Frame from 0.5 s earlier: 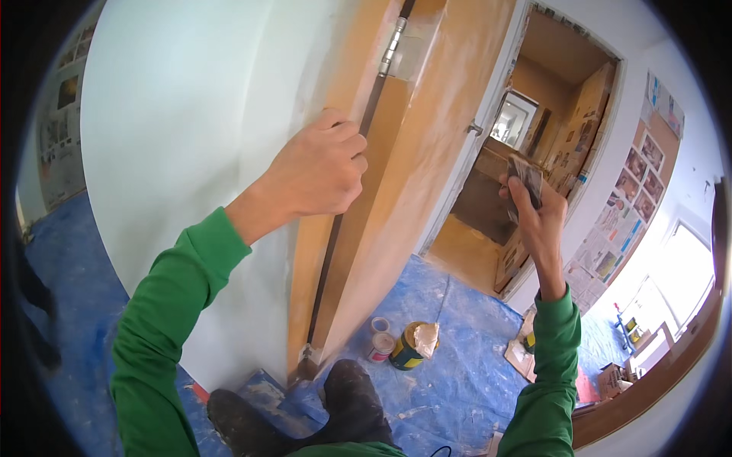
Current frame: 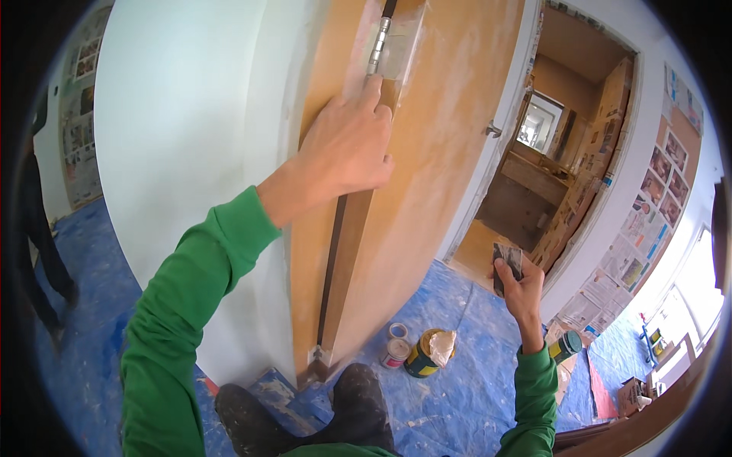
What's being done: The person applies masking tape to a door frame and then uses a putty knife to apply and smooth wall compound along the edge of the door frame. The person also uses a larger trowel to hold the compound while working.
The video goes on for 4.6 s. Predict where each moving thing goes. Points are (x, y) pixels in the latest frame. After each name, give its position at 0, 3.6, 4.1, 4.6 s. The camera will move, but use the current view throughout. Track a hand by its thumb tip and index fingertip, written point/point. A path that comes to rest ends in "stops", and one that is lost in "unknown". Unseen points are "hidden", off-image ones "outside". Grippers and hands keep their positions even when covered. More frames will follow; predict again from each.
roll of cream masking tape: hidden (306, 374) (348, 324) (318, 334)
right hand: (500, 259)/(497, 262) (308, 371)/(302, 358) (350, 345)/(355, 292) (342, 360)/(327, 294)

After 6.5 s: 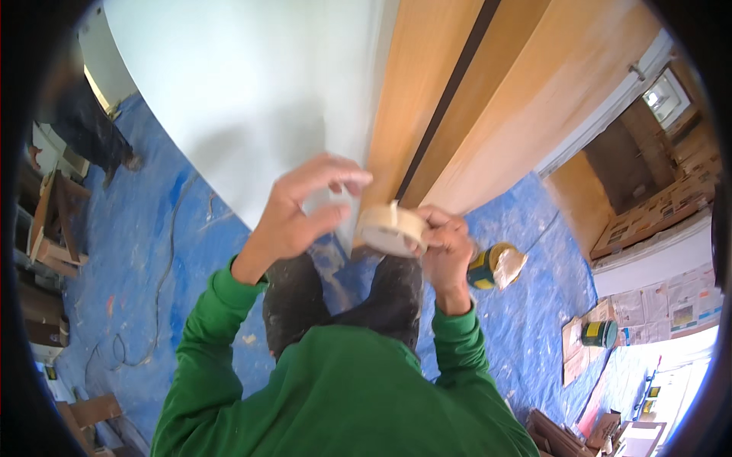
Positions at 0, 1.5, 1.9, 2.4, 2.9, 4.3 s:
roll of cream masking tape: (392, 231) (341, 257) (331, 265) (385, 268) (337, 288) (345, 305)
left hand: (349, 213)/(364, 183) (344, 255)/(340, 250) (336, 257)/(336, 260) (262, 274)/(259, 270) (235, 279)/(232, 277) (344, 310)/(354, 294)
right hand: (426, 238)/(400, 222) (348, 259)/(345, 253) (341, 268)/(340, 261) (385, 264)/(382, 261) (335, 284)/(332, 282) (363, 303)/(362, 284)

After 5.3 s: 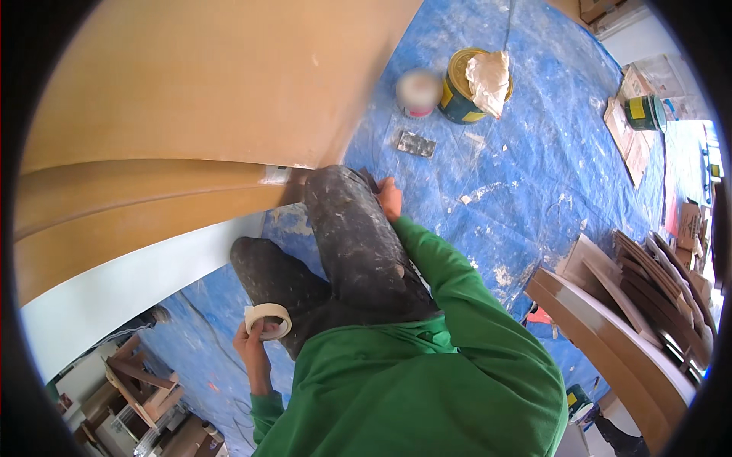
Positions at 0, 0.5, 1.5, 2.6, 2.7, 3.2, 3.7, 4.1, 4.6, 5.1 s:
roll of cream masking tape: (269, 321) (276, 318) (260, 301) (255, 313) stops
rectangular steel putty blade: (415, 144) (415, 144) (473, 141) hidden hidden hidden hidden hidden hidden hidden
wide dark putty scraper: (368, 182) (421, 151) (426, 161) stops
left hand: (257, 319)/(262, 320) (266, 315)/(270, 314) (273, 296)/(260, 294) unknown
right hand: (374, 185)/(386, 181) (437, 149)/(440, 146) (483, 138)/(483, 133) unknown

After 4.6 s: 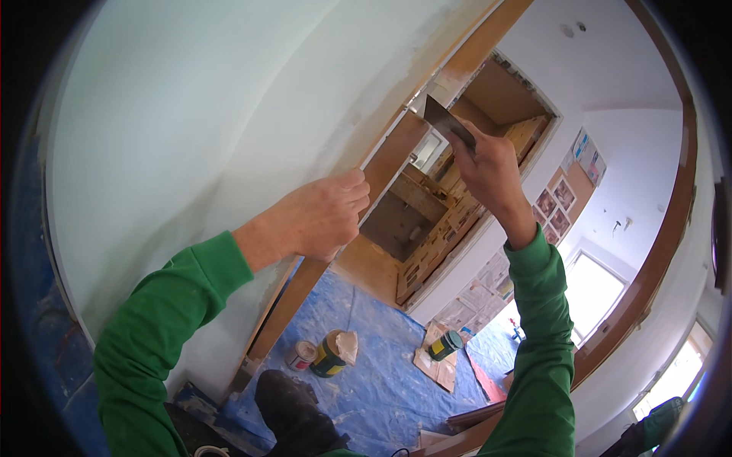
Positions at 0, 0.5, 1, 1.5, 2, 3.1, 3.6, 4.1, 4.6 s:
right hand: (453, 136)/(450, 116) (450, 138)/(447, 118) (444, 144)/(439, 123) (452, 140)/(447, 122) (458, 136)/(454, 121) (451, 139)/(453, 130) (458, 142)/(459, 133) (445, 126)/(446, 115) (457, 143)/(460, 135)

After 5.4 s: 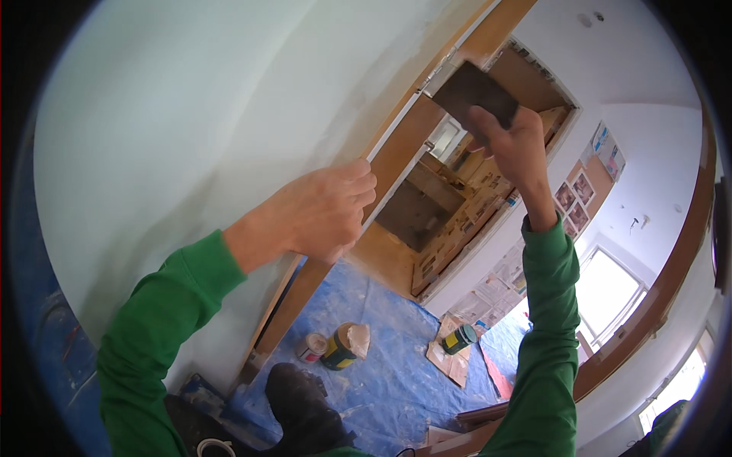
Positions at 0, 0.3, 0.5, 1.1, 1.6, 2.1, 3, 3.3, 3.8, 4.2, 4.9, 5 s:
rectangular steel putty blade: (476, 99) (502, 132) (476, 155) (448, 142) (475, 143) (487, 121) (379, 316) (347, 350) (467, 140) (473, 127) (476, 100) (470, 100)
left hand: (343, 227)/(328, 225) (334, 227)/(322, 224) (339, 226)/(324, 223) (340, 227)/(328, 222) (340, 226)/(328, 224) (342, 225)/(328, 224) (302, 275)/(301, 271) (156, 397)/(151, 386) (419, 88)/(431, 88) (410, 82)/(406, 81) (418, 88)/(411, 84) (432, 86)/(424, 80)
right hand: (479, 111)/(472, 105) (496, 148)/(496, 134) (469, 154)/(465, 130) (472, 171)/(454, 126) (485, 164)/(482, 132) (486, 120)/(478, 127) (390, 315)/(387, 302) (355, 349)/(351, 340) (473, 147)/(471, 141) (472, 134)/(471, 131) (482, 106)/(475, 117) (474, 101)/(472, 108)

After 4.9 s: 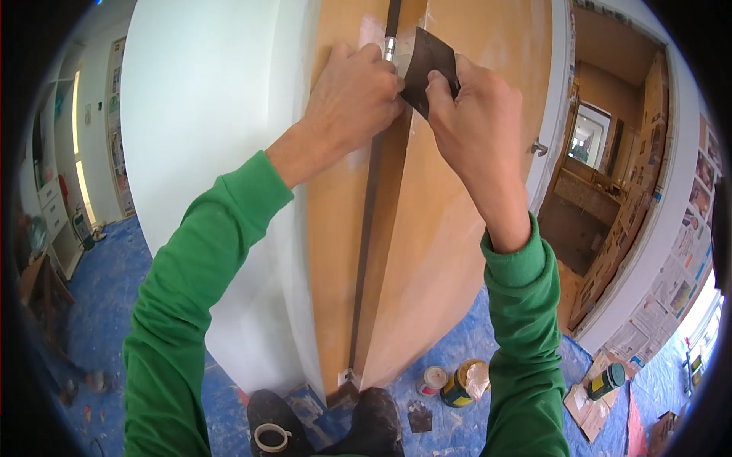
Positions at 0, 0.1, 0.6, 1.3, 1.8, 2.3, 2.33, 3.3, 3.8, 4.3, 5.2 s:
roll of cream masking tape: (271, 438) (271, 438) (271, 438) (260, 418) (321, 360) (343, 345) (343, 346) (397, 306) (428, 275) (480, 119) hidden
rectangular steel putty blade: (431, 74) (428, 79) (452, 302) (362, 434) (358, 411) (371, 403) (374, 403) (409, 378) (430, 352) (512, 217) (526, 164)
left hand: (394, 96)/(386, 96) (397, 88)/(387, 87) (279, 399)/(281, 391) (259, 423)/(259, 424) (317, 354)/(322, 351) (333, 344)/(334, 336) (334, 344)/(335, 336) (378, 339)/(385, 317) (393, 267)/(399, 263) (380, 86)/(372, 86) (391, 74)/(386, 74)
right hand: (440, 76)/(452, 92) (427, 77)/(445, 85) (460, 304)/(460, 296) (333, 412)/(329, 412) (334, 377)/(333, 368) (355, 363)/(357, 353) (355, 362)/(358, 354) (393, 318)/(390, 310) (412, 302)/(429, 304) (459, 136)/(495, 151) (465, 98)/(495, 89)

